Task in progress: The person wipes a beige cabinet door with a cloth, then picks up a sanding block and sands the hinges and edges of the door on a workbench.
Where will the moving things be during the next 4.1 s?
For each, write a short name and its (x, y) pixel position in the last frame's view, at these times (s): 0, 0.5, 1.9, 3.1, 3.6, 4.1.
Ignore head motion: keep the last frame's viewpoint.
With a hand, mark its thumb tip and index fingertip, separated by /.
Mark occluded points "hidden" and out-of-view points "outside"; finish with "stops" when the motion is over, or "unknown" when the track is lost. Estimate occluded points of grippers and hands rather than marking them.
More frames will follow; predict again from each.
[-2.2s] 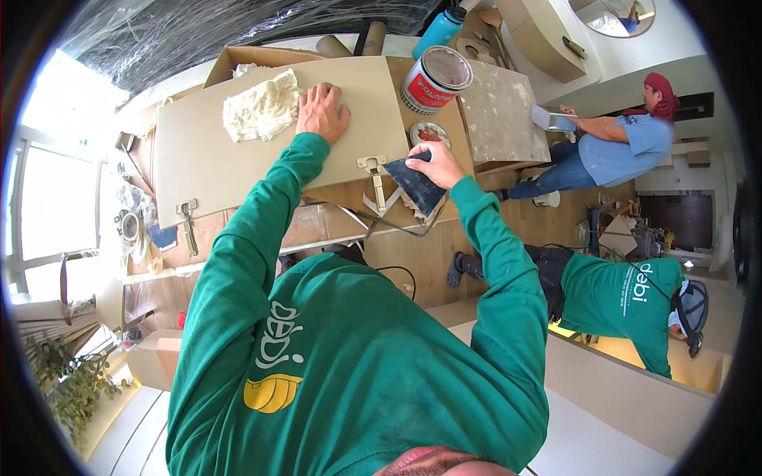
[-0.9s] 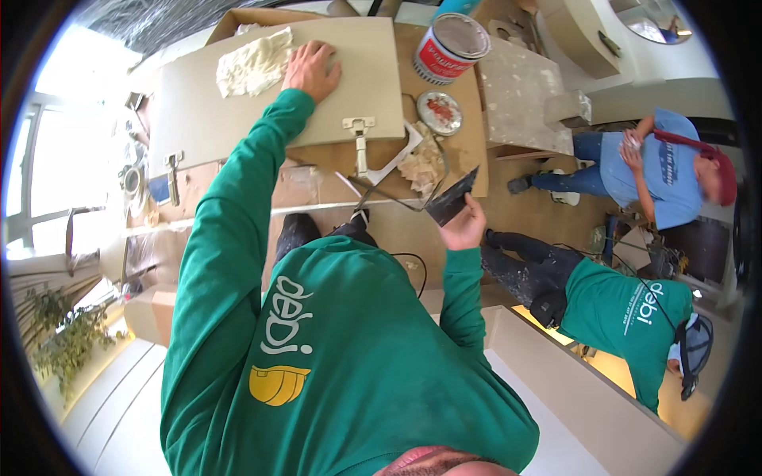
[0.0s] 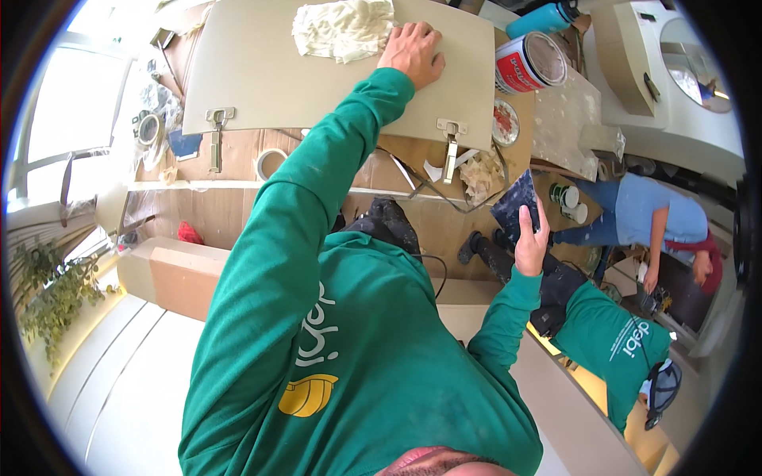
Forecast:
dark blue metal scraper blade: (516, 207) (502, 167) (486, 164) (478, 138) (494, 155) (493, 155)
left hand: (440, 56)/(435, 38) (425, 37)/(414, 17) stops
right hand: (527, 208)/(530, 196) (503, 157)/(494, 142) (482, 138)/(475, 139) (485, 134)/(480, 131) (484, 121)/(474, 132) (491, 137)/(482, 132)

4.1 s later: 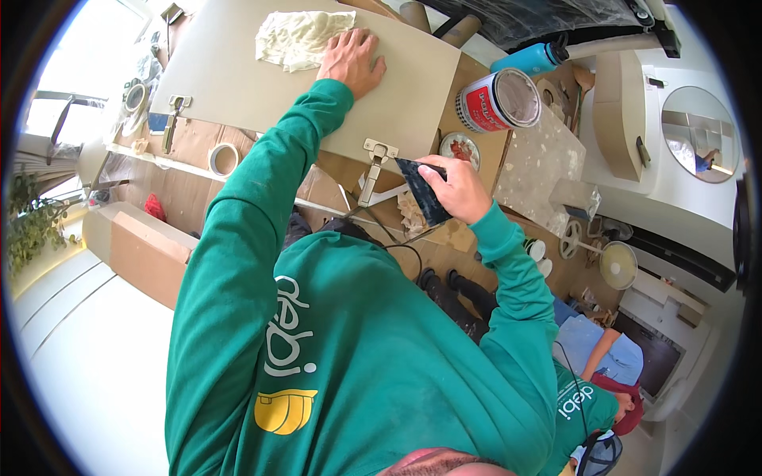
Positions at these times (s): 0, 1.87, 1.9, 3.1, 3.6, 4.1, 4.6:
dark blue metal scraper blade: (424, 188) (400, 201) (399, 201) (400, 197) (398, 185) (393, 200) (391, 198)
right hand: (424, 168)/(419, 162) (411, 183)/(402, 183) (410, 182)/(400, 183) (408, 176)/(406, 173) (402, 170)/(402, 166) (405, 181)/(402, 180) (403, 175)/(400, 178)

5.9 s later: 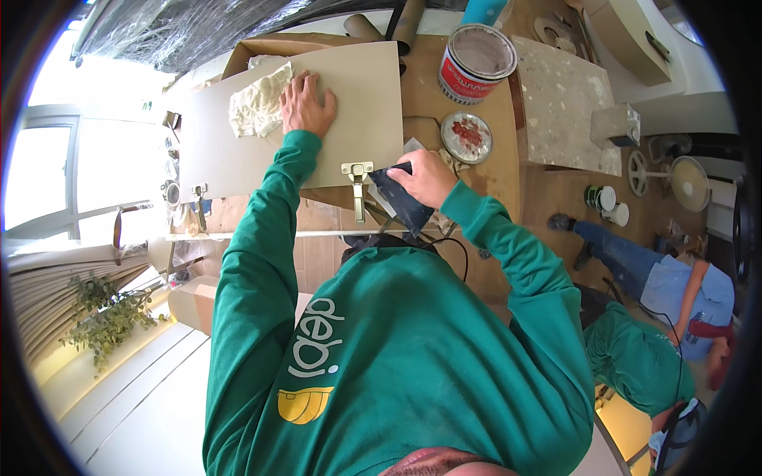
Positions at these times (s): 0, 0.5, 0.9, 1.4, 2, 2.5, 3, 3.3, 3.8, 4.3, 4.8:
dark blue metal scraper blade: (400, 196) (397, 211) (396, 208) (441, 198) (390, 229) (398, 236) (370, 230) (367, 229) (344, 220) (350, 209) (354, 208)
left hand: (328, 91)/(315, 76) (328, 92)/(315, 76) (328, 91)/(316, 75) (331, 91)/(317, 70) (337, 154)/(344, 142) (375, 213)/(370, 214) (377, 206)/(367, 203) (375, 196)/(367, 200) (346, 173)/(345, 192) (359, 162)/(375, 147) (338, 178)/(363, 161)
right hand: (388, 173)/(398, 172) (398, 185)/(399, 191) (396, 183)/(396, 192) (460, 191)/(450, 177) (407, 247)/(400, 226) (393, 254)/(398, 234) (344, 253)/(378, 239) (355, 232)/(380, 211) (330, 215)/(352, 192) (337, 205)/(358, 182) (341, 206)/(363, 182)

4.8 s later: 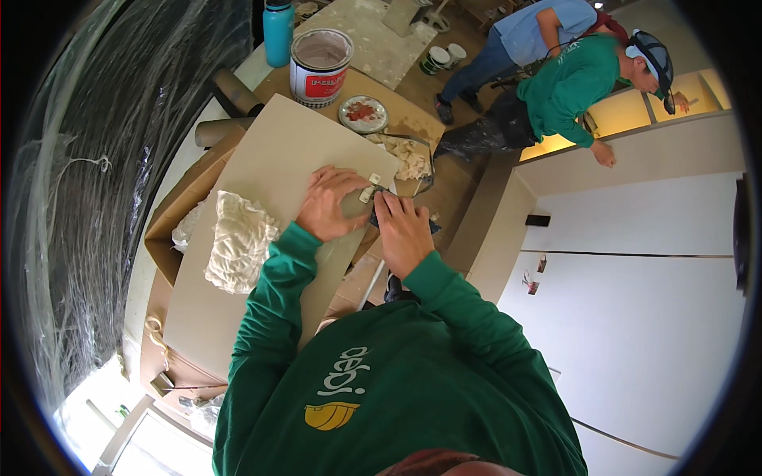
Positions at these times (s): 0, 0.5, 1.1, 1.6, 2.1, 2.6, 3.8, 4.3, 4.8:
left hand: (362, 216)/(365, 184) (363, 220)/(365, 184) (372, 231)/(364, 186) (369, 234)/(365, 188) (379, 236)/(367, 191) (374, 237)/(367, 193) (383, 236)/(366, 171) stops

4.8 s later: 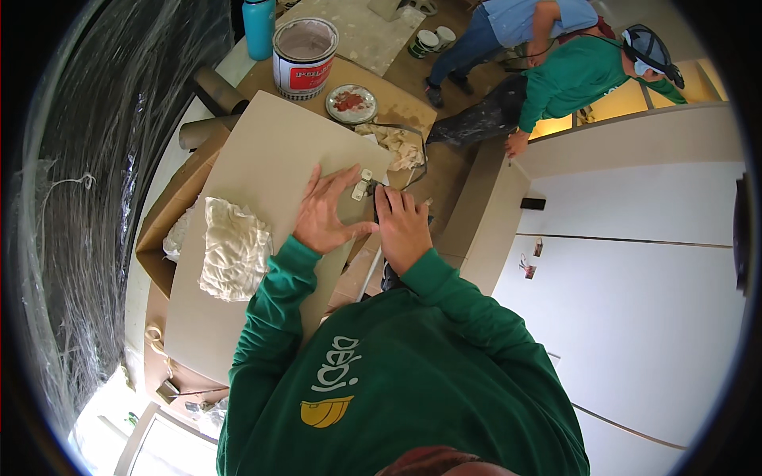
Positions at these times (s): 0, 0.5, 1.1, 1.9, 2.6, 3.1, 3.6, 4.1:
dark blue metal scraper blade: (399, 207) (396, 204) (398, 198) (426, 193) (402, 187) (402, 200) (401, 201) (402, 192)
left hand: (374, 231)/(355, 167) (369, 232)/(360, 170) (381, 232)/(363, 170) (367, 201)/(353, 170) (366, 205)/(357, 174) (359, 209)/(355, 168) (364, 222)/(357, 172) (384, 233)/(350, 167)
right hand: (380, 223)/(382, 188) (369, 226)/(382, 186) (385, 221)/(392, 184) (435, 210)/(421, 177) (410, 206)/(392, 180) (387, 211)/(386, 188) (379, 210)/(384, 191) (397, 208)/(385, 176)

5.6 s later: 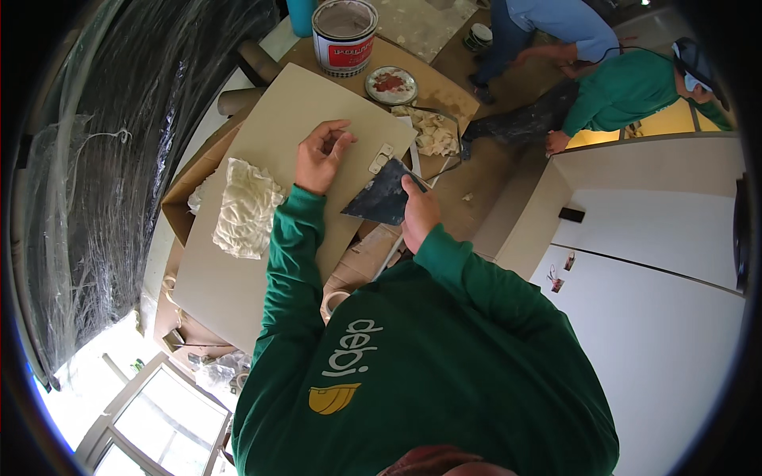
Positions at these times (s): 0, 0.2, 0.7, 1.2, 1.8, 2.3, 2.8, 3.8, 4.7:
dark blue metal scraper blade: (383, 195) (383, 194) (386, 197) (388, 193) (383, 198) (383, 192) (386, 192) (384, 195) (416, 181)
left hand: (348, 137)/(346, 126) (355, 146)/(358, 131) (362, 162)/(373, 134) (343, 146)/(350, 108) (339, 132)/(342, 110) (348, 141)/(359, 119) (351, 149)/(364, 122) (330, 139)/(340, 99) (323, 132)/(333, 97)
right hand: (406, 176)/(402, 180) (404, 176)/(399, 179) (405, 175)/(395, 178) (406, 175)/(393, 177) (403, 177)/(392, 177) (403, 172)/(394, 174) (404, 173)/(394, 175) (403, 176)/(392, 176) (429, 168)/(414, 168)

